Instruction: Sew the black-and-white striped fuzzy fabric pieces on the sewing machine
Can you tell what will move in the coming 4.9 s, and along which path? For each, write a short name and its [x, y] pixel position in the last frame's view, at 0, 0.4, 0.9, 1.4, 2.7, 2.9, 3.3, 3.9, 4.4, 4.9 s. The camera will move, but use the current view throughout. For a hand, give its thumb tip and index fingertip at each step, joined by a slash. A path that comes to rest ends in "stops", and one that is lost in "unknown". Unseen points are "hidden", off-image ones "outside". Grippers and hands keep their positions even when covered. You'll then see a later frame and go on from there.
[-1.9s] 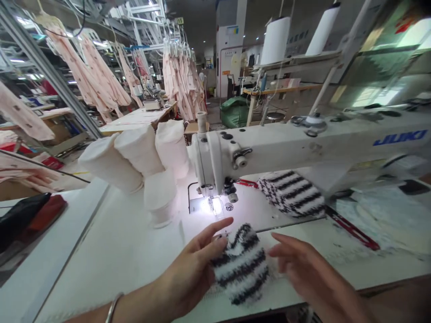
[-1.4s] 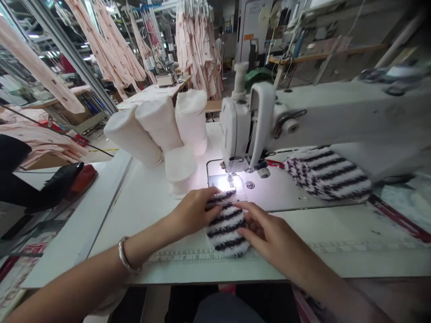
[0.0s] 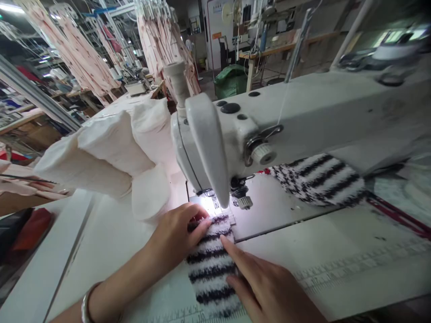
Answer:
black-and-white striped fuzzy fabric piece: [213, 266] [219, 269] [210, 249] [210, 243] [202, 219] [199, 209] [194, 202] [196, 212] [201, 217] [208, 224]
left hand: [208, 220]/[206, 220] [210, 243]/[225, 230] [208, 232]/[221, 215] [199, 225]/[212, 211] [202, 238]/[217, 231] [198, 225]/[211, 219] [196, 216]/[204, 218] [195, 217]/[202, 218] [193, 217]/[206, 215] [203, 228]/[209, 218]
right hand: [238, 273]/[220, 240] [248, 263]/[222, 236] [238, 239]/[216, 218] [239, 234]/[216, 212] [225, 263]/[212, 237] [222, 246]/[208, 225] [236, 228]/[211, 213] [232, 247]/[207, 220] [233, 246]/[208, 219] [246, 225]/[215, 216]

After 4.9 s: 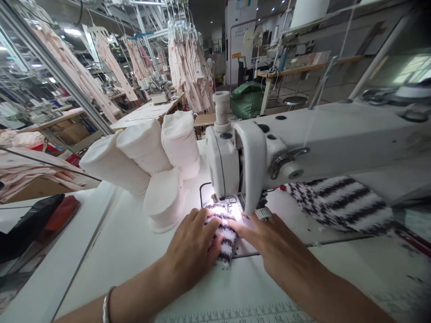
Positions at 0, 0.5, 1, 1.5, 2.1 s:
black-and-white striped fuzzy fabric piece: [222, 231] [219, 229] [220, 224] [216, 215] [206, 193]
left hand: [216, 234]/[223, 225] [226, 247]/[233, 237] [217, 251]/[225, 252] [224, 253]/[236, 244] [215, 217]/[220, 216]
right hand: [260, 238]/[229, 225] [277, 253]/[238, 228] [280, 274]/[240, 242] [264, 263]/[235, 239] [266, 243]/[233, 221]

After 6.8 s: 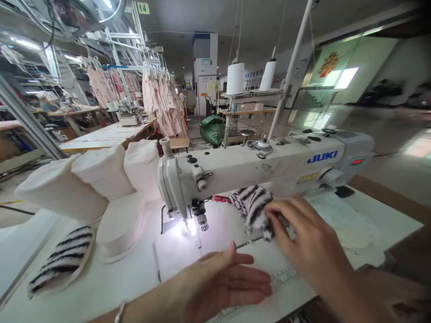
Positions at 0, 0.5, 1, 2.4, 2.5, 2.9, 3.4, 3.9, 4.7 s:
black-and-white striped fuzzy fabric piece: [257, 210] [170, 279] [162, 291] [173, 291] [174, 287] [174, 279] [177, 261] [174, 260] [173, 248]
white oval lining piece: [147, 249] [157, 276] [168, 305] hidden hidden hidden hidden hidden hidden
left hand: [236, 243]/[254, 260] [176, 249]/[176, 253] [170, 258]/[172, 259] [180, 245]/[176, 248] [178, 244]/[177, 242] [171, 266]/[187, 247] [176, 246]/[185, 235] [165, 262]/[170, 261] [171, 262]/[179, 263]
right hand: [272, 215]/[265, 215] [200, 266]/[195, 246] [186, 287]/[184, 274] [201, 292]/[187, 261] [203, 291]/[189, 262] [201, 274]/[183, 251] [199, 254]/[184, 236] [207, 254]/[186, 253] [191, 289]/[178, 271]

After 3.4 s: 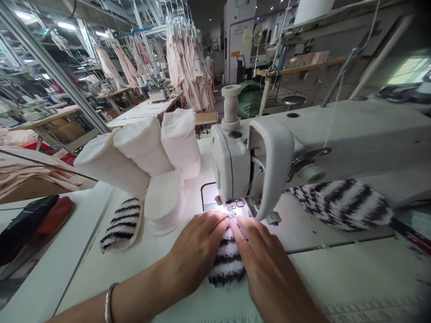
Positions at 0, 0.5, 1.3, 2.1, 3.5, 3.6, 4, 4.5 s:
black-and-white striped fuzzy fabric piece: [226, 252] [224, 252] [221, 237] [212, 216] [221, 234] [223, 236] [223, 234] [225, 230]
left hand: [224, 235]/[233, 224] [216, 254]/[221, 254] [222, 255]/[231, 257] [214, 227]/[222, 227] [215, 237]/[228, 225] [218, 238]/[228, 222] [220, 241]/[229, 233] [225, 247]/[229, 249]
right hand: [255, 251]/[231, 224] [266, 253]/[237, 245] [249, 291]/[228, 263] [261, 237]/[234, 228] [266, 241]/[233, 230] [264, 239]/[233, 230] [263, 240]/[233, 229] [293, 271]/[253, 238]

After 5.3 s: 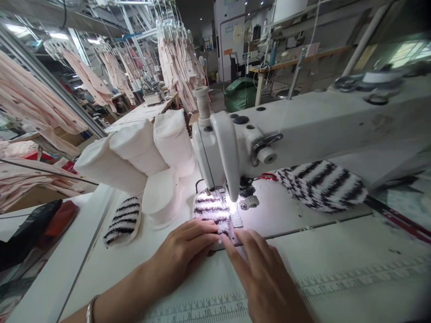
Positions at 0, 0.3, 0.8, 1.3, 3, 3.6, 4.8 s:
black-and-white striped fuzzy fabric piece: [213, 215] [213, 210] [202, 190] [200, 186] [219, 294] [209, 276] [205, 266]
left hand: [213, 247]/[227, 241] [218, 238]/[229, 233] [208, 212]/[217, 211] [197, 211]/[209, 207] [214, 309]/[219, 290] [204, 322]/outside [182, 291]/[226, 298]
right hand: [255, 264]/[225, 237] [255, 248]/[229, 229] [252, 226]/[226, 213] [263, 243]/[230, 222] unknown

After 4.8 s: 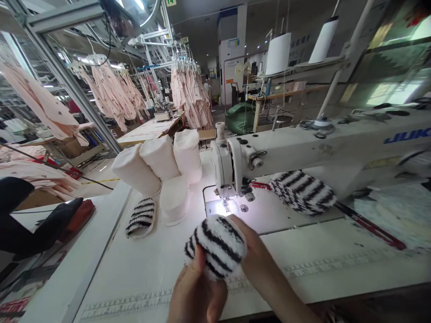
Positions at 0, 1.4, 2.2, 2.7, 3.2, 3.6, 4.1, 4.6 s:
black-and-white striped fuzzy fabric piece: [215, 247] [146, 214] stops
black-and-white striped fuzzy fabric piece: [305, 192] [305, 192] [289, 240] [217, 232] [220, 247] [218, 247] [217, 248] [225, 248]
left hand: [207, 246]/[234, 256] [179, 180]/[177, 185] [284, 230]/[289, 224] [209, 215]/[208, 216] [213, 221]/[209, 221] [215, 221]/[211, 220] [215, 214]/[211, 217] [220, 231]/[231, 220]
right hand: [220, 229]/[221, 240] [337, 204]/[325, 198] [321, 250]/[309, 231] [231, 234]/[219, 228] [234, 239]/[227, 230] [236, 247]/[226, 234] [237, 250]/[225, 229] [245, 239]/[227, 225]

